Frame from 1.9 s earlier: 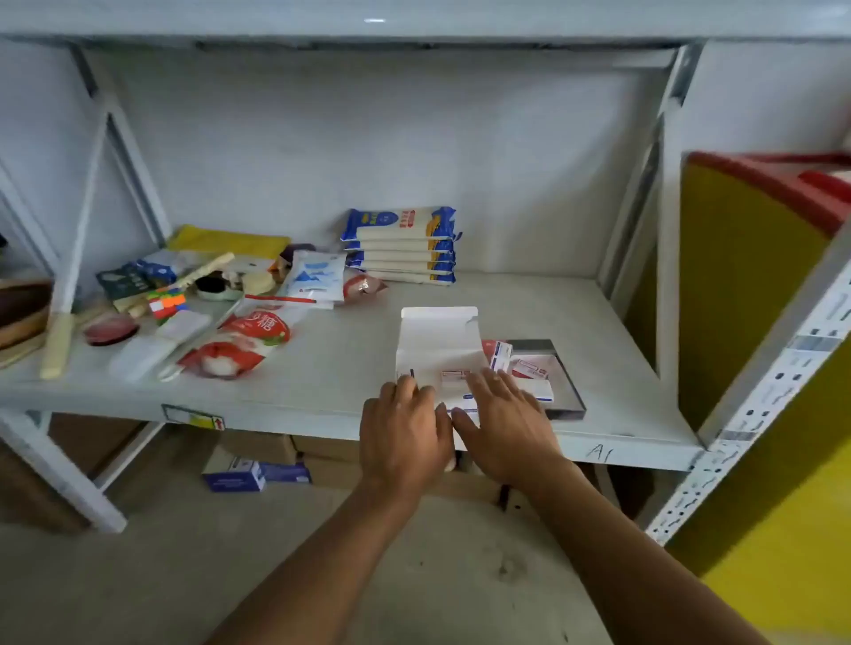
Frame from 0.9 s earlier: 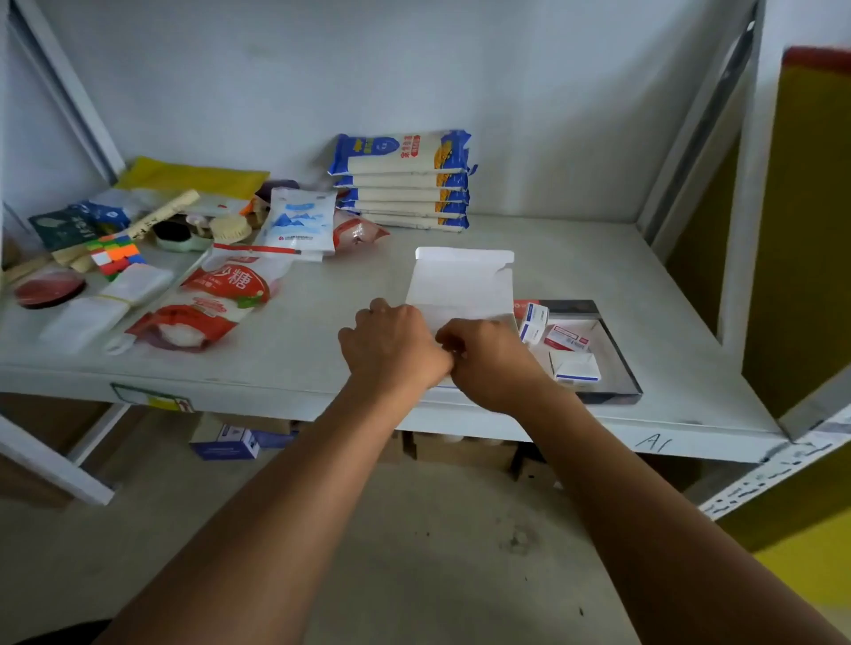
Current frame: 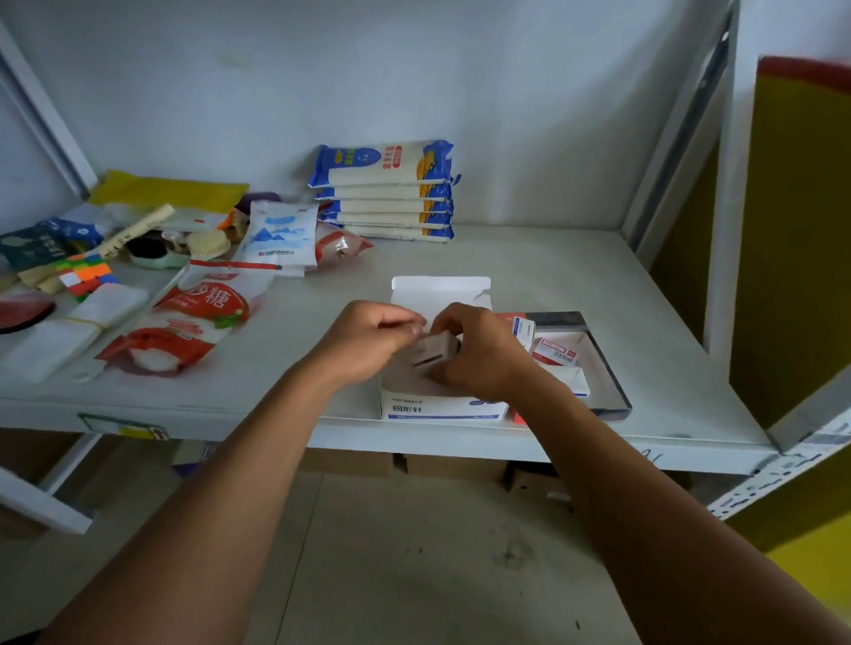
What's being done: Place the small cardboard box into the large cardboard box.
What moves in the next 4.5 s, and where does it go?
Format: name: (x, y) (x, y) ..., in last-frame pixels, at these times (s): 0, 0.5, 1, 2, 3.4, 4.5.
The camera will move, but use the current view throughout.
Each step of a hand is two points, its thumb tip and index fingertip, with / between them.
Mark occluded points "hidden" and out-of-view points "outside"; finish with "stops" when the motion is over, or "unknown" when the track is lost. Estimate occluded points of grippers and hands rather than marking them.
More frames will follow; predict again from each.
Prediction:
small white and blue box: (432, 351) (413, 350) (410, 352) (449, 360) (434, 375) hidden
left hand: (420, 328)/(430, 321) (407, 366)/(405, 330) (393, 372)/(404, 333) (435, 361)/(435, 361) (414, 366)/(434, 357) (410, 351)/(441, 347)
right hand: (424, 370)/(430, 331) (415, 375)/(420, 337) (420, 369)/(430, 356) (452, 377)/(458, 353) (448, 382)/(463, 362) (507, 302)/(508, 300)

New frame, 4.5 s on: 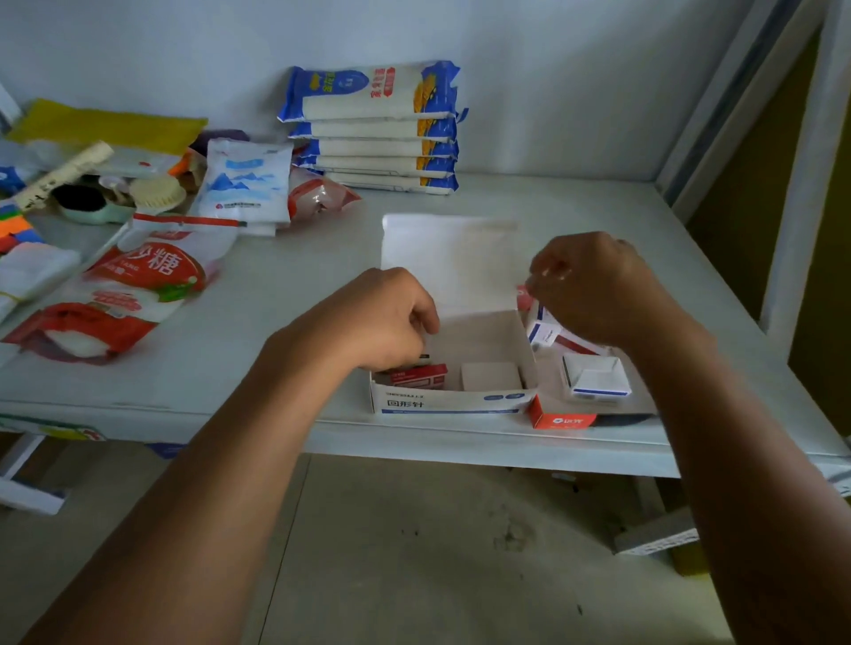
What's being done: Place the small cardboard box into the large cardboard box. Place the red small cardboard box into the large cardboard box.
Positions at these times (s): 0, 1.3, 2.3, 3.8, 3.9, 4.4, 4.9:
small white and blue box: (543, 326) (489, 315) (462, 354) (485, 367) stops
small red box: (418, 376) (418, 376) (418, 376) (555, 277) (574, 270) (550, 329) (542, 330)
left hand: (402, 336)/(442, 329) (484, 347)/(475, 284) (412, 341)/(423, 331) (534, 290)/(530, 278) (536, 288)/(534, 285) (532, 316)/(541, 316) (489, 293)/(520, 284)
right hand: (529, 273)/(529, 269) (488, 346)/(487, 290) (479, 346)/(477, 342) (553, 304)/(540, 270) (566, 298)/(561, 265) (549, 348)/(539, 317) (556, 341)/(549, 309)

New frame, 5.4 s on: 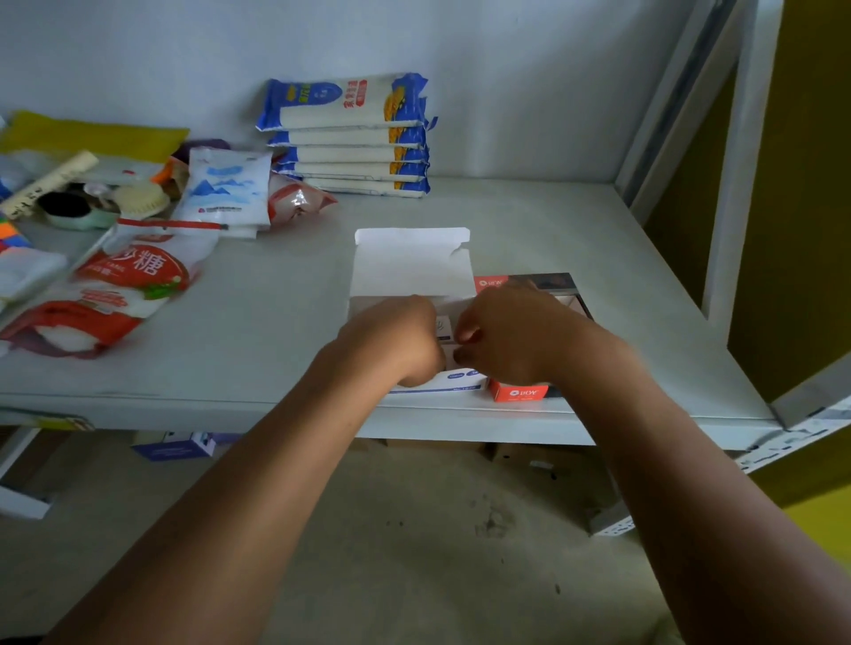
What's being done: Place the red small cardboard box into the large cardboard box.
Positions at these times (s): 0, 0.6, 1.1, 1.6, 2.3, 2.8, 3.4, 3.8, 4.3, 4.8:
small white and blue box: hidden hidden (453, 304) (448, 315) (401, 344) (383, 353) hidden hidden hidden hidden
small white and blue box: (556, 357) (556, 357) (556, 357) (556, 357) (556, 357) (556, 357) (556, 357) (561, 365) (496, 299) (440, 314)
left hand: (424, 353)/(418, 343) (452, 363)/(452, 328) (431, 327)/(443, 283) (436, 349)/(438, 296) (370, 331)/(366, 331) (379, 332)/(372, 317) (424, 330)/(416, 345) (452, 329)/(452, 318) (447, 285)/(448, 298) (443, 353)/(441, 302)
right hand: (457, 350)/(461, 345) (465, 353)/(448, 334) (445, 329)/(436, 286) (438, 351)/(432, 299) (389, 362)/(394, 326) (402, 345)/(393, 333) (555, 357)/(531, 335) (535, 377)/(532, 346) (468, 314)/(489, 280) (441, 352)/(450, 290)

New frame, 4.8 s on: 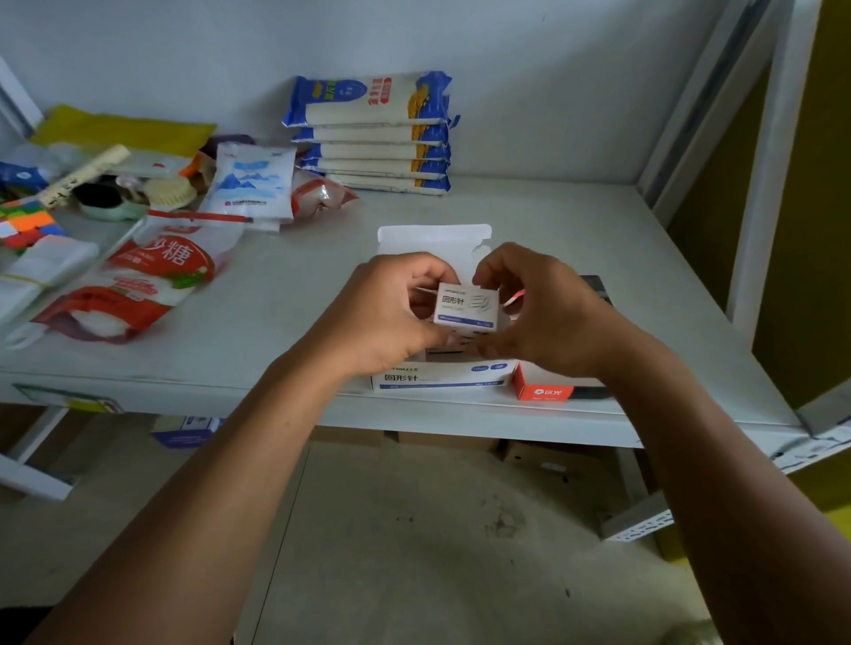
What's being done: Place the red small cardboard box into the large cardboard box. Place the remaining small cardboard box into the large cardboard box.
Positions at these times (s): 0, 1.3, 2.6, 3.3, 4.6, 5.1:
small white and blue box: hidden (406, 354) (389, 338) stops
small white and blue box: (467, 307) (450, 350) hidden (430, 336) stops
small red box: hidden hidden (538, 321) (542, 288) (549, 313) (545, 316)
small red box: hidden hidden hidden (572, 316) hidden (606, 372)
left hand: (465, 348)/(464, 297) (401, 322)/(408, 308) (520, 306)/(522, 302) (543, 287)/(536, 279) (531, 322)/(541, 303) (522, 327)/(537, 305)
right hand: (463, 347)/(474, 286) (466, 359)/(483, 352) (529, 341)/(526, 312) (553, 335)/(545, 291) (562, 320)/(558, 302) (580, 334)/(595, 299)

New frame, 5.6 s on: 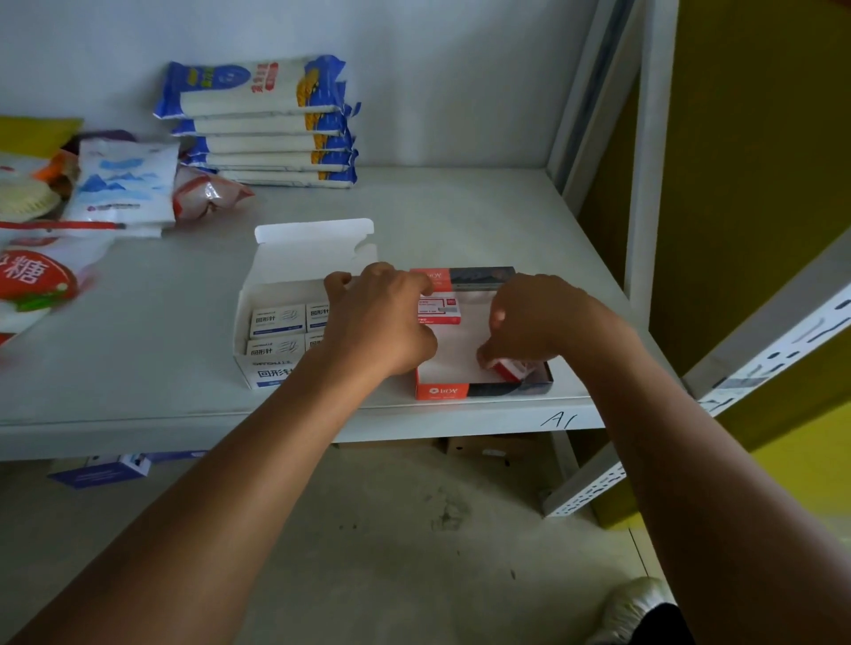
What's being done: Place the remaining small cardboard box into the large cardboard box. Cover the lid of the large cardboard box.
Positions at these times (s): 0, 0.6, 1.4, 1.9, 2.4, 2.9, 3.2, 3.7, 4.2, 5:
small red box: (513, 364) (462, 327) (484, 290) (488, 308) (491, 307) (485, 308) (486, 306) (466, 303) stops
left hand: (421, 329)/(434, 290) (460, 348)/(442, 317) (472, 282)/(463, 279) (421, 326)/(430, 306) (429, 330)/(426, 295) (424, 330)/(424, 314) (427, 329)/(424, 306) (387, 257)/(370, 230) (235, 252)/(221, 248) (227, 323)/(264, 308)
right hand: (469, 355)/(492, 323) (467, 326)/(465, 303) (475, 316)/(486, 275) (493, 309)/(500, 291) (503, 313)/(503, 294) (495, 315)/(499, 291) (500, 306)/(503, 283) (465, 282)/(471, 261) (362, 238)/(375, 230) (362, 329)/(358, 307)

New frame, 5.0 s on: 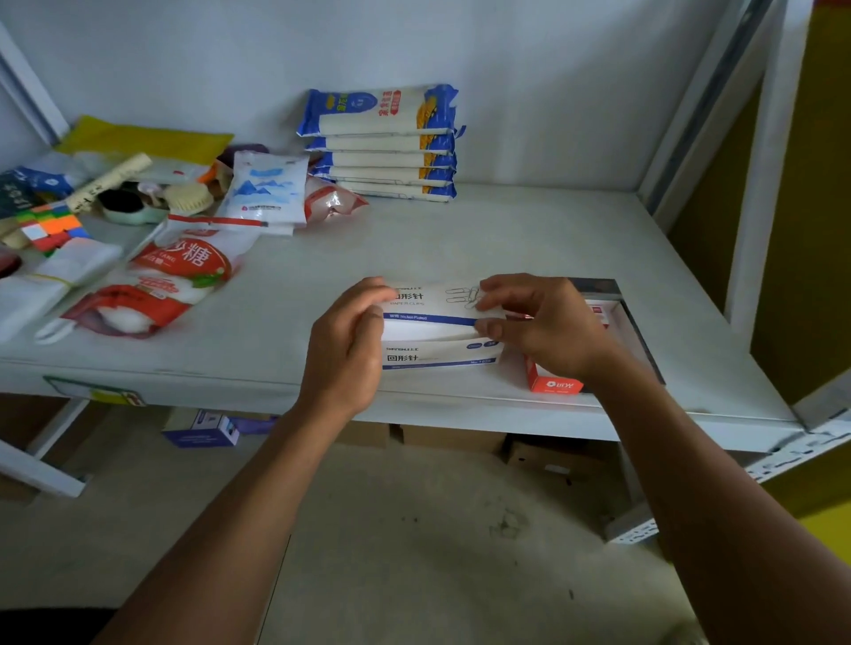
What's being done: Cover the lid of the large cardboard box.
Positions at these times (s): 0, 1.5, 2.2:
large white cardboard box with lid: (433, 326) (439, 318) (455, 291)
red and black cardboard tray: (589, 339) (589, 339) (563, 335)
left hand: (372, 309)/(397, 300) (426, 326)/(411, 316) (418, 274)/(415, 264)
right hand: (482, 325)/(476, 306) (477, 305)/(479, 305) (564, 308)/(581, 302)

